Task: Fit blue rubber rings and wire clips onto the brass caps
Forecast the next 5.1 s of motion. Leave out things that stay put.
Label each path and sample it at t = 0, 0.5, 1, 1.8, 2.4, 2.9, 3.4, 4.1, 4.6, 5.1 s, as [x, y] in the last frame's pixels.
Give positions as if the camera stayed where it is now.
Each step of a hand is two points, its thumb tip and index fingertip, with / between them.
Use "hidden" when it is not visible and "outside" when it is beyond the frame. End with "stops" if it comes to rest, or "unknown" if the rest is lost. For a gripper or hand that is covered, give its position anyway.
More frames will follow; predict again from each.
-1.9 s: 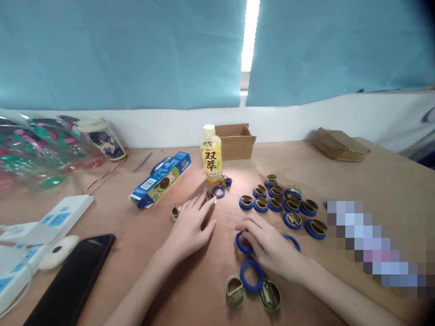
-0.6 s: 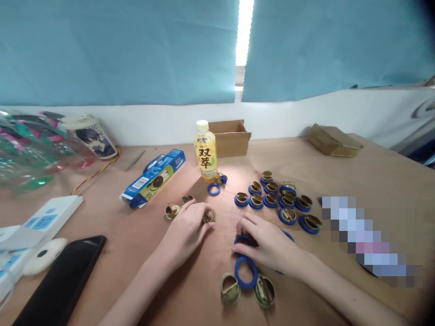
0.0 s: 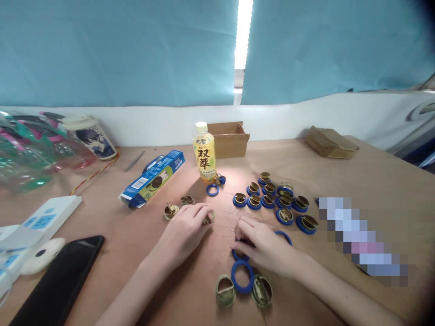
brass cap: [208, 216] [206, 216] [225, 236] [232, 237] [232, 237] [232, 237] [233, 235] [232, 236] [233, 240] [232, 240]
blue rubber ring: [241, 250] [240, 248] [240, 234] [232, 236] [232, 236] [232, 236] [233, 234] [232, 235] stops
left hand: [208, 221]/[212, 215] [206, 218]/[210, 213] [227, 238]/[235, 229] [240, 249]/[239, 228] [235, 237]/[241, 224] [233, 236]/[240, 222] [233, 233]/[241, 221] [231, 230]/[236, 220] [233, 232]/[233, 225] [232, 230]/[235, 227]
right hand: [234, 243]/[242, 245] [241, 238]/[242, 245] [240, 227]/[237, 229] [239, 226]/[238, 228] [239, 230]/[234, 231] [239, 228]/[234, 230] [240, 227]/[233, 228] [239, 226]/[234, 227] [239, 229]/[234, 235] [239, 231]/[241, 240]

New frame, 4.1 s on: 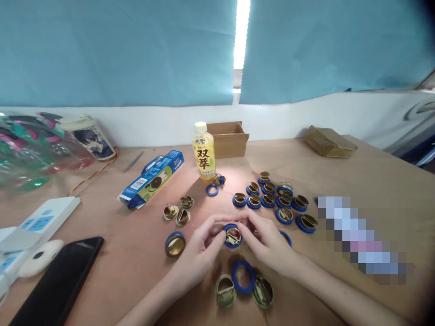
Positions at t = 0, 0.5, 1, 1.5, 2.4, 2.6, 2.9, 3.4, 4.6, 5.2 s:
left hand: [231, 230]/[236, 220] [233, 232]/[233, 225] [232, 230]/[235, 227] [231, 229]/[233, 228] [230, 236]/[234, 228] [231, 238]/[233, 227] [234, 236]/[234, 229] [230, 239]/[231, 226] [238, 242]/[236, 231] [235, 238]/[235, 232]
right hand: [239, 226]/[234, 227] [239, 229]/[234, 235] [239, 231]/[241, 240] [239, 231]/[243, 243] [239, 234]/[242, 242] [239, 233]/[242, 241] [240, 231]/[242, 240] [238, 233]/[242, 242] [240, 231]/[244, 240] [239, 229]/[237, 235]

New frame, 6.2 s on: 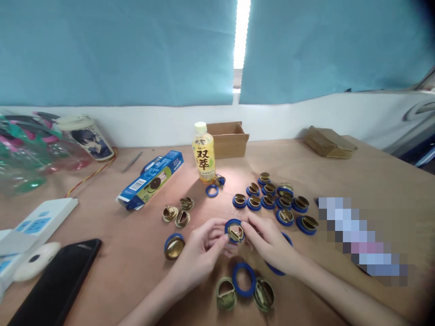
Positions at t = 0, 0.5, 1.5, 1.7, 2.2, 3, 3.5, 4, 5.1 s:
brass cap: [235, 233] [232, 230] [232, 231] [232, 231] [233, 230] [233, 232] [231, 232] [231, 233] [222, 227]
blue rubber ring: [235, 231] [232, 227] [233, 228] [233, 227] [233, 227] [233, 228] [233, 228] [233, 230] [221, 227]
left hand: [236, 235]/[235, 228] [236, 235]/[230, 224] [234, 234]/[233, 220] [233, 232]/[233, 221] [232, 229]/[233, 221] [233, 232]/[235, 222] [232, 232]/[234, 223] [228, 226]/[233, 223] [231, 239]/[225, 217]
right hand: [241, 223]/[248, 237] [240, 233]/[245, 241] [242, 230]/[253, 242] [241, 229]/[254, 243] [241, 229]/[252, 243] [241, 230]/[254, 243] [240, 231]/[254, 244] [241, 233]/[254, 245] [248, 220]/[252, 227]

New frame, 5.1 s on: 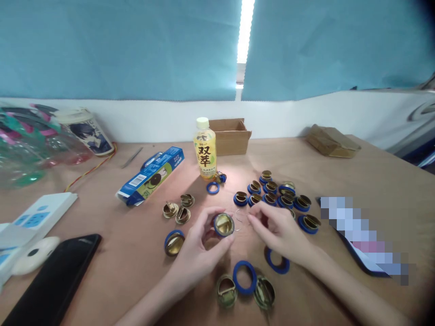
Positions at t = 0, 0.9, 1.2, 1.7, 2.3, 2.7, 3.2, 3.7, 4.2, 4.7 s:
brass cap: [224, 225] [222, 225] [224, 225] [223, 224] [223, 223] [228, 230] [232, 236] stops
blue rubber ring: [222, 225] [222, 224] [224, 224] [223, 223] [223, 223] [226, 230] [232, 236] stops
thin wire clip: hidden hidden hidden [242, 220] [241, 227] [244, 226] [239, 230] [237, 234] hidden hidden
left hand: [232, 237]/[227, 215] [232, 235]/[227, 217] [234, 237]/[228, 218] [232, 235]/[228, 216] [234, 237]/[227, 215] [238, 245]/[232, 218] [246, 255]/[241, 224] [247, 252]/[242, 224] [244, 253]/[242, 226] [242, 253]/[243, 228]
right hand: [250, 218]/[254, 225] [250, 222]/[251, 216] [250, 222]/[251, 215] [249, 222]/[243, 223] [240, 227]/[251, 236] [246, 227]/[250, 233] [241, 233]/[246, 235] [239, 237]/[245, 235] [234, 241]/[244, 239] [234, 245]/[246, 243]

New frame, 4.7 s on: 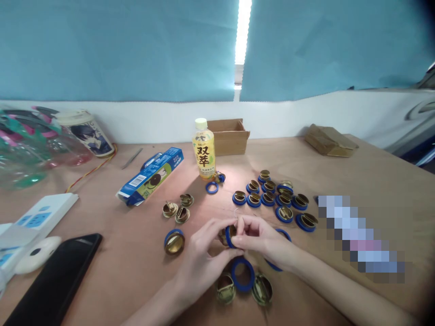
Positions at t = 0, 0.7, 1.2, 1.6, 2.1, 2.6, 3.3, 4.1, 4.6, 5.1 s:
brass cap: [230, 236] [230, 239] [230, 240] [230, 239] [229, 237] [229, 236] [231, 237] [227, 249] stops
blue rubber ring: [231, 236] [231, 240] [231, 241] [232, 240] [231, 237] [232, 236] [233, 238] [233, 250] stops
left hand: [240, 251]/[241, 226] [233, 247]/[242, 229] [237, 251]/[243, 226] [239, 252]/[242, 226] [238, 251]/[239, 222] [241, 251]/[239, 225] [242, 252]/[241, 229] [238, 257]/[238, 243] [231, 263]/[238, 250] [231, 259]/[232, 254]
right hand: [232, 243]/[244, 241] [231, 248]/[243, 245] [232, 239]/[242, 239] [233, 235]/[241, 240] [233, 232]/[240, 238] [231, 227]/[237, 234] [232, 223]/[237, 229] [229, 236]/[235, 236] [224, 256]/[234, 241] [225, 250]/[231, 248]

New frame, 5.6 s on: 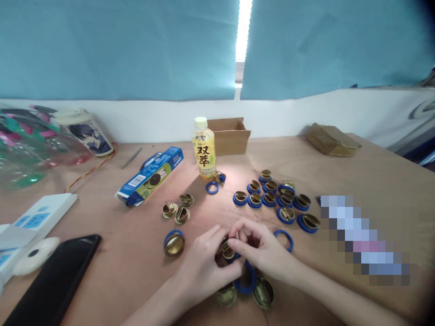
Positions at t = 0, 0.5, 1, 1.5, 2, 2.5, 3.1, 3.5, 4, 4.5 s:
brass cap: [228, 249] [229, 248] [230, 248] [230, 248] [229, 249] [230, 252] [238, 228] [256, 199] [275, 183] [271, 188]
blue rubber ring: [232, 254] [232, 254] [232, 254] [231, 255] [231, 255] [231, 256] [238, 234] [256, 204] [275, 187] [271, 192]
left hand: [235, 256]/[238, 247] [235, 257]/[237, 249] [237, 258]/[237, 251] [238, 258]/[236, 254] [236, 260]/[236, 251] [235, 261]/[234, 257] [234, 244]/[238, 236] [225, 238]/[233, 230] [223, 235]/[230, 229] [200, 212]/[201, 206]
right hand: [228, 242]/[232, 242] [230, 240]/[232, 240] [230, 239]/[233, 241] [231, 238]/[233, 242] [232, 240]/[232, 244] [229, 248]/[234, 247] [241, 221]/[244, 228] [262, 198]/[264, 202] [281, 183]/[283, 186] [273, 192]/[271, 193]

